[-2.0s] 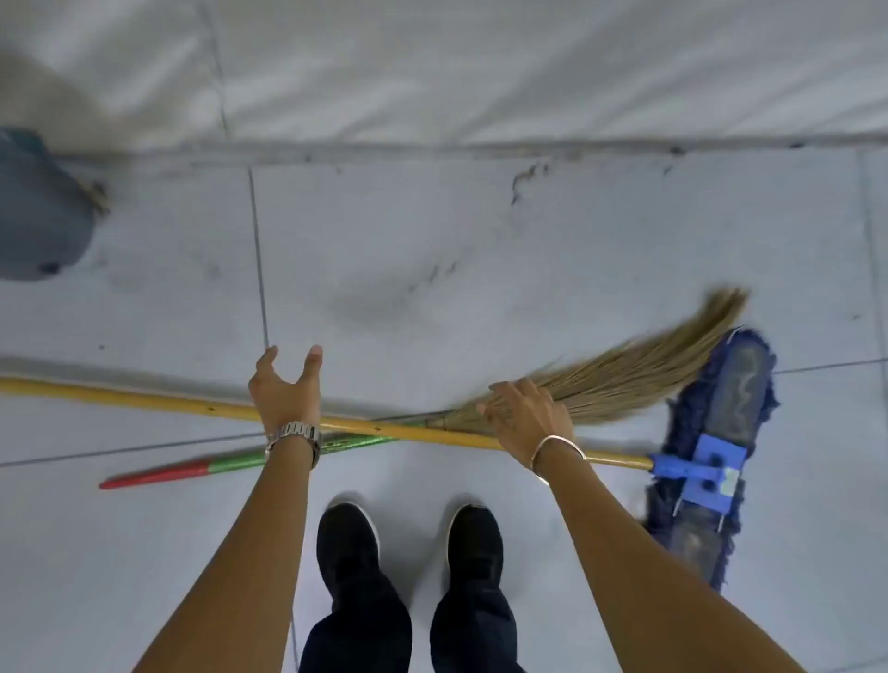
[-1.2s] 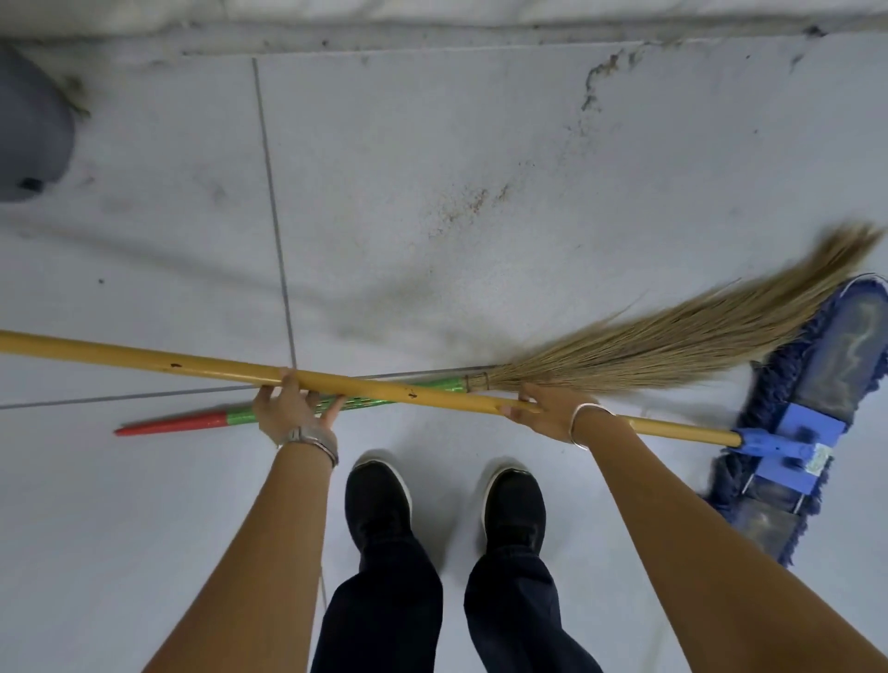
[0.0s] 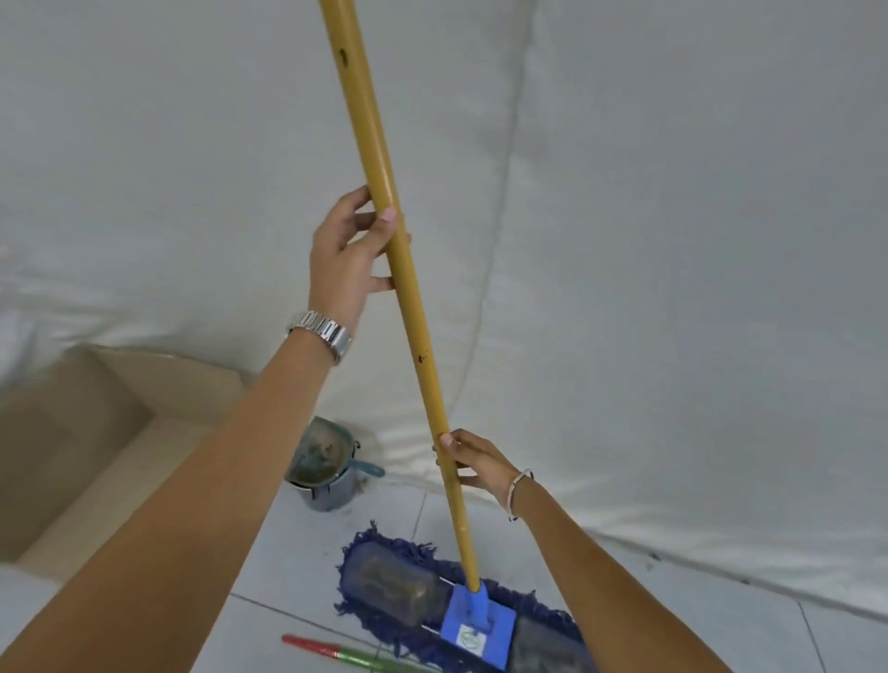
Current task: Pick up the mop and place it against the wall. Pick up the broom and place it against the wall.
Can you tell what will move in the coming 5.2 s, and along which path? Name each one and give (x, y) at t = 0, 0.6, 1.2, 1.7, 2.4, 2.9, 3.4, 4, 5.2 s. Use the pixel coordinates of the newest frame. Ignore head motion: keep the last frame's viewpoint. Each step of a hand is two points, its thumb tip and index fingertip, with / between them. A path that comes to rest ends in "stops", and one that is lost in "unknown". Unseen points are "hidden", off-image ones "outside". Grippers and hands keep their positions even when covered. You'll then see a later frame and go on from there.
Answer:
blue flat mop with yellow handle: (425, 364) (13, 270) outside outside (98, 284) (118, 292) (117, 288) (225, 362) (225, 362)
left hand: (394, 211)/(386, 190) outside outside outside (91, 246)/(88, 233) (114, 257)/(110, 245) (103, 255)/(98, 238) (54, 230)/(52, 211) (130, 267)/(145, 232)
right hand: (439, 439)/(435, 453) (163, 360)/(162, 341) (37, 331)/(30, 308) (40, 312)/(42, 297) (137, 334)/(141, 328) (156, 342)/(153, 330) (150, 341)/(161, 325) (129, 279)/(129, 258) (181, 323)/(220, 288)

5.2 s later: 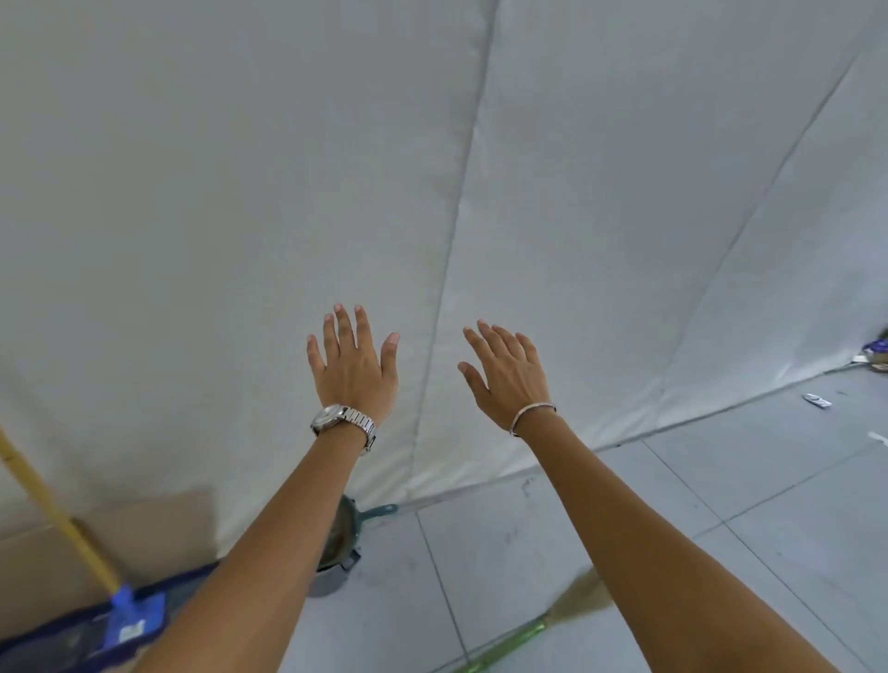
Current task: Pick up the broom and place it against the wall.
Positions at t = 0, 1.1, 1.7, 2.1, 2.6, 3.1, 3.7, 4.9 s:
grass broom with green and red handle: (544, 622) (544, 622) (533, 628) (533, 617) (497, 521) (483, 432) (198, 512) outside
left hand: (388, 335)/(353, 306) (468, 561)/(448, 557) (443, 662)/outside (437, 654)/(433, 655) (413, 478)/(398, 484) (403, 315)/(383, 302) (36, 246)/outside outside
right hand: (465, 363)/(471, 328) (517, 549)/(513, 538) (513, 638)/(516, 635) (521, 625)/(514, 620) (491, 539)/(486, 534) (445, 458)/(443, 442) (191, 524)/(189, 494) outside

